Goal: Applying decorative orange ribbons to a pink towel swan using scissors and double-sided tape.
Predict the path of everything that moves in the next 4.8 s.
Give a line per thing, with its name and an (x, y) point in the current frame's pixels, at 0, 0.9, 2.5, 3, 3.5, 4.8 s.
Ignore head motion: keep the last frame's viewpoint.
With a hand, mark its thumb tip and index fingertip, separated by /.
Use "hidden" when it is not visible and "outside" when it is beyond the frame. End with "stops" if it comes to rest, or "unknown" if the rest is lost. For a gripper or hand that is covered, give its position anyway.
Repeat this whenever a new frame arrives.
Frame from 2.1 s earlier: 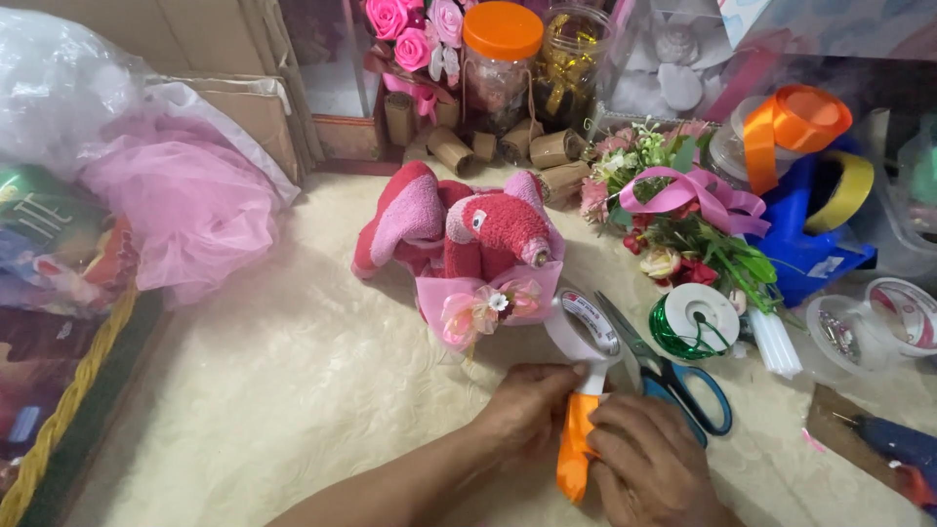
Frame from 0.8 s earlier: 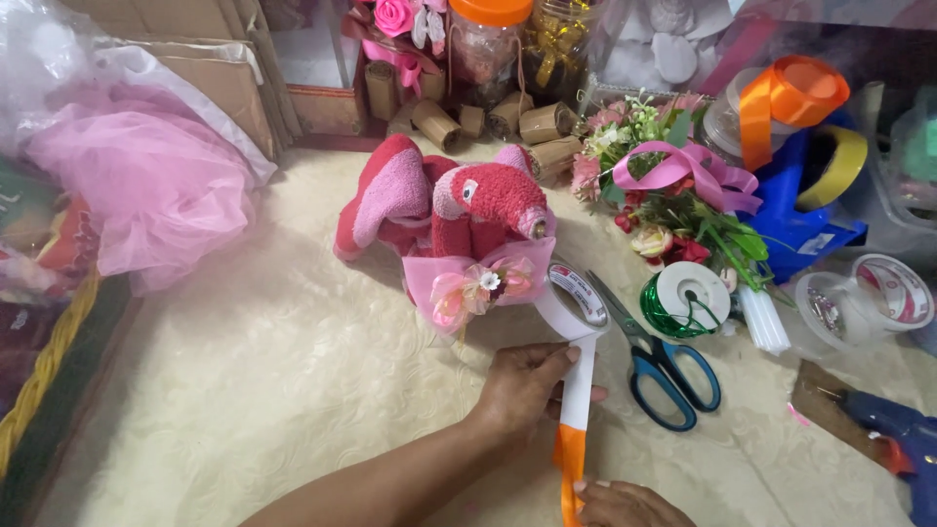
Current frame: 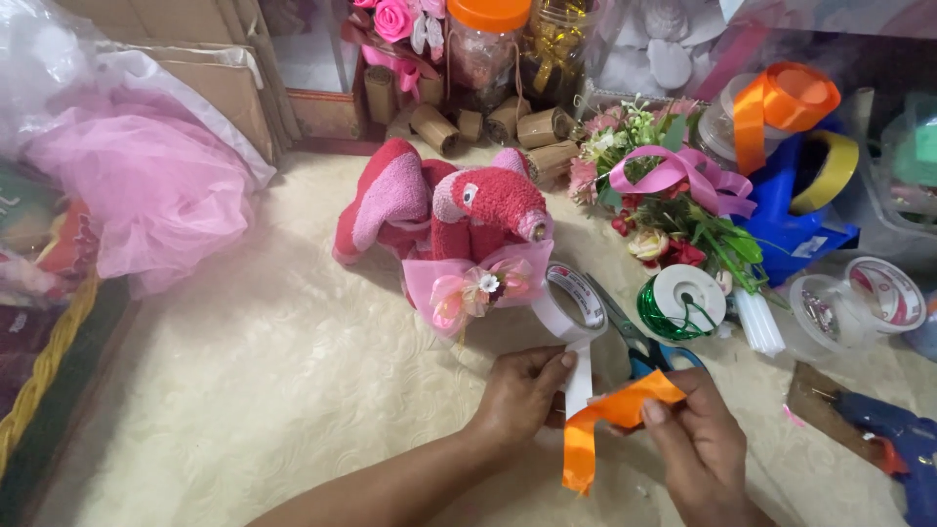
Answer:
orange ribbon strip: (603, 414) (608, 473) (566, 505) (558, 504) (572, 500) (556, 516)
white double-sided tape roll: (570, 303) (565, 311) (543, 340) stops
left hand: (571, 354)/(583, 374) (578, 404)/(579, 351) (529, 448)/(529, 445) (531, 449)/(534, 445) (527, 447)/(527, 436) (527, 452)/(519, 421)
right hand: (648, 403)/(639, 397) outside/(635, 516) outside outside outside/(609, 518) (566, 487)/(557, 498)

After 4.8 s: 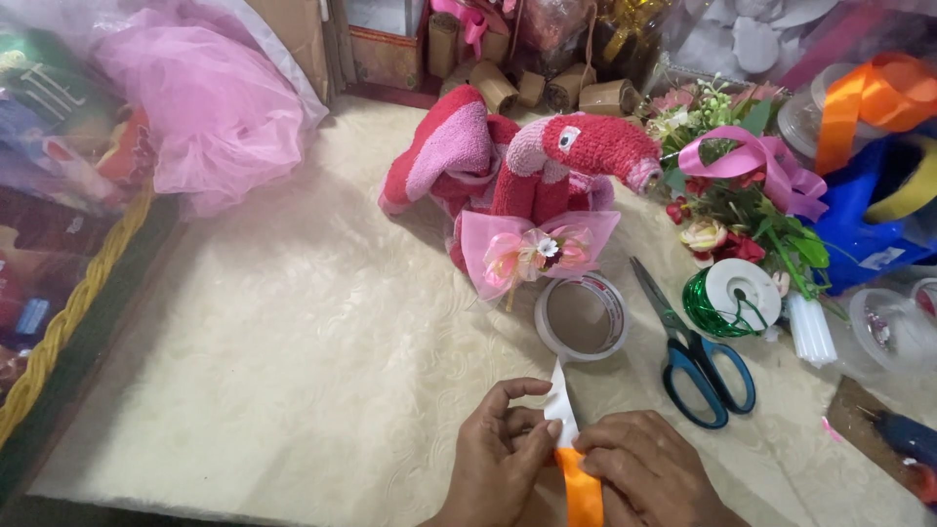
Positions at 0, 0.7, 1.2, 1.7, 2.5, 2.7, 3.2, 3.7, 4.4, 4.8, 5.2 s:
orange ribbon strip: (581, 489) (588, 478) (588, 480) (583, 485) (580, 452) (575, 439) (573, 418) (583, 416) (591, 415) (591, 414) (584, 412)
left hand: (556, 424)/(549, 393) (546, 436)/(550, 383) (570, 464)/(556, 378) (554, 459)/(559, 379) (561, 461)/(555, 373) (567, 456)/(550, 371) (570, 457)/(542, 362) (570, 464)/(546, 366) stops
right hand: (599, 461)/(588, 471) (597, 437)/(585, 446) (597, 438)/(585, 445) (596, 453)/(579, 453) (582, 429)/(572, 432) (580, 419)/(571, 428) (567, 416)/(561, 417) (577, 418)/(576, 424) (589, 420)/(591, 416) (589, 419)/(589, 414) (583, 415)/(575, 402)

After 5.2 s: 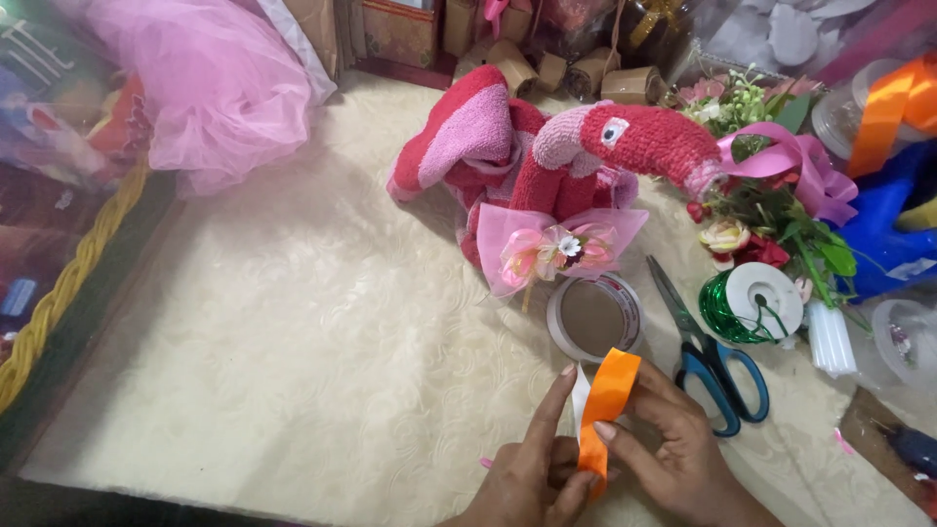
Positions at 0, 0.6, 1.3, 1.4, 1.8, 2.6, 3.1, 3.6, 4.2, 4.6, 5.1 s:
orange ribbon strip: (600, 419) (592, 421) (590, 419) (589, 413) (590, 419) (572, 428) (564, 422) (565, 423) (562, 422) (556, 407) (568, 436)
left hand: (587, 474)/(568, 371) (587, 479)/(562, 364) (589, 474)/(574, 388) (586, 475)/(597, 429) (592, 477)/(606, 434) (582, 478)/(587, 418) (566, 464)/(574, 396) (569, 468)/(578, 398) (562, 421)/(578, 390) (567, 411)/(574, 398) (568, 441)/(582, 425)
right hand: (599, 423)/(591, 408) (595, 402)/(596, 403) (590, 389)/(585, 390) (590, 390)/(588, 390) (592, 392)/(592, 394) (572, 369)/(589, 375) (570, 364)/(589, 369) (570, 361)/(585, 366) (579, 364)/(574, 362) (581, 362)/(574, 352) (587, 419)/(589, 413)

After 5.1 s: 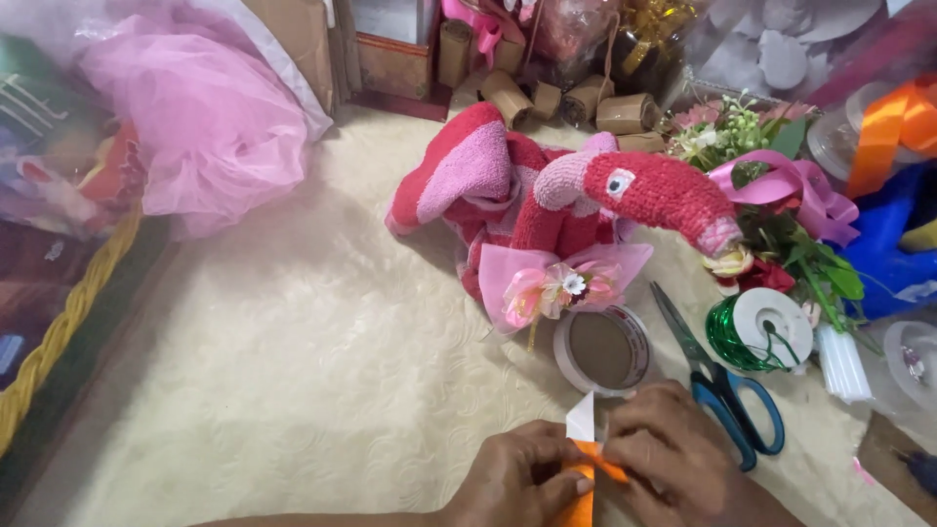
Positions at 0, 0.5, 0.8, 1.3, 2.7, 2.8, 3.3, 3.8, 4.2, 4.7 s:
orange ribbon strip: (584, 476) (581, 434) (580, 437) (583, 433) (571, 444) (574, 446) (582, 457) (567, 459) (552, 459) (541, 459)
blue-handled scissors: (714, 378) (714, 378) (714, 378) (714, 378) (713, 379) (715, 378) (724, 393) (718, 419) (705, 401) (715, 389)
left hand: (583, 479)/(596, 461) (587, 484)/(602, 451) (589, 480)/(600, 435) (587, 473)/(598, 411) (572, 431)/(564, 381) (571, 432)/(573, 390) (575, 415)/(564, 390) (561, 400)/(559, 371) (551, 378)/(550, 352) (564, 374)/(543, 362)
right hand: (604, 460)/(606, 453) (627, 415)/(617, 398) (643, 395)/(634, 386) (634, 400)/(627, 394) (731, 432)/(749, 407) (737, 430)/(751, 406) (752, 445)/(767, 422) (750, 471)/(741, 439) (735, 458)/(736, 424) (739, 442)/(746, 413)

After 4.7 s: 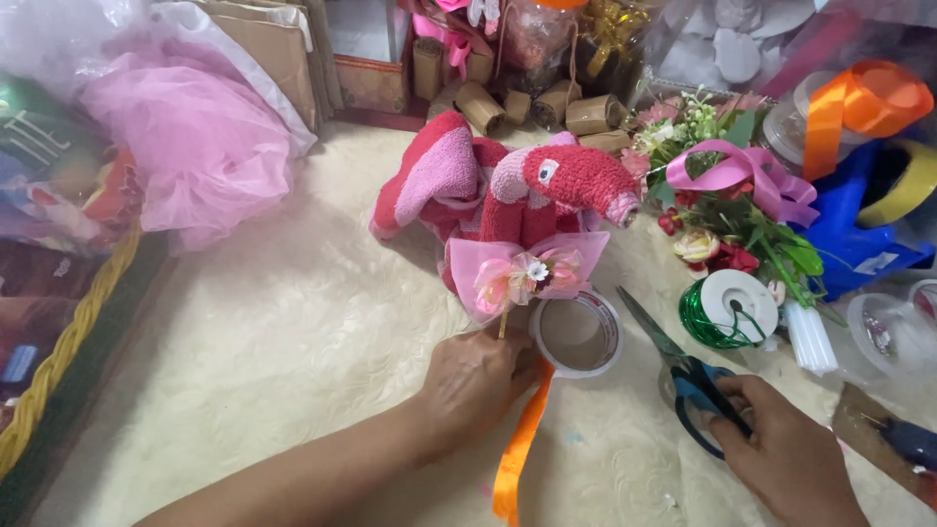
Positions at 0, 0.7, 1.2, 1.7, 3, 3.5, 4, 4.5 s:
orange ribbon strip: (520, 444) (545, 441) (537, 443) (492, 429) (608, 427) (606, 429) (604, 425) (607, 410)
left hand: (538, 362)/(519, 352) (550, 366)/(554, 350) (566, 365)/(550, 357) (552, 367)/(560, 346) (569, 377)/(558, 365) (556, 377)/(555, 375) (558, 396)/(554, 402) (575, 431)/(586, 432)
right hand: (707, 417)/(715, 391) (712, 409)/(730, 381) (570, 430)/(607, 442) (564, 415)/(537, 387) (600, 399)/(581, 358) (599, 406)/(574, 356) (601, 407)/(573, 354) (614, 420)/(573, 353)

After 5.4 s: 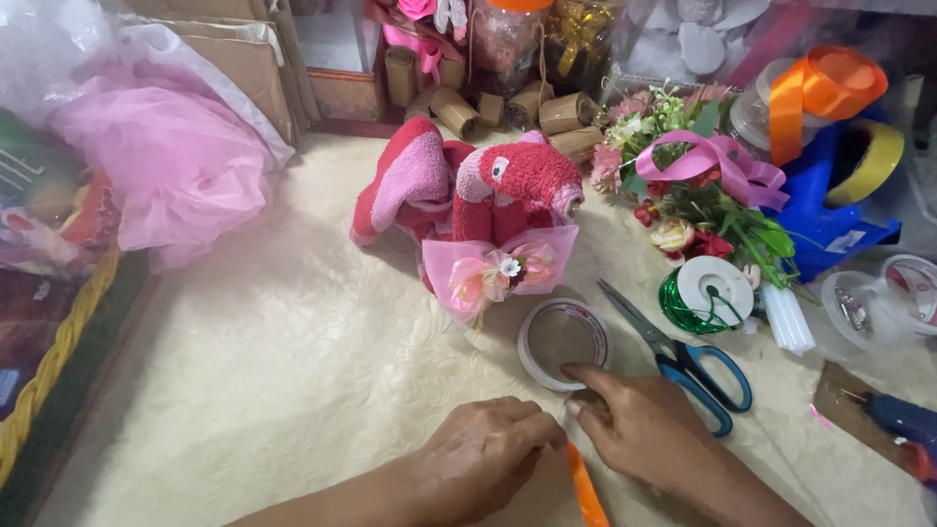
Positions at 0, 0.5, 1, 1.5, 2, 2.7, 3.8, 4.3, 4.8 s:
orange ribbon strip: (584, 486) (455, 516) (499, 433) (495, 424) (492, 421) (509, 440) (484, 445) stops
blue-handled scissors: (675, 357) (675, 357) (675, 357) (675, 357) (667, 356) (695, 431) hidden (584, 452) hidden
left hand: (532, 445)/(555, 445) (493, 434)/(506, 435) (494, 419)/(491, 434) (513, 461)/(472, 453) (506, 429)/(475, 439) (531, 420)/(502, 440) (529, 403)/(515, 419) (525, 402)/(514, 416) (519, 417)/(510, 425)
right hand: (581, 408)/(564, 371) (567, 397)/(593, 402) (581, 408)/(593, 361) (580, 413)/(555, 373) (674, 393)/(682, 373) (708, 481)/(694, 459) unknown

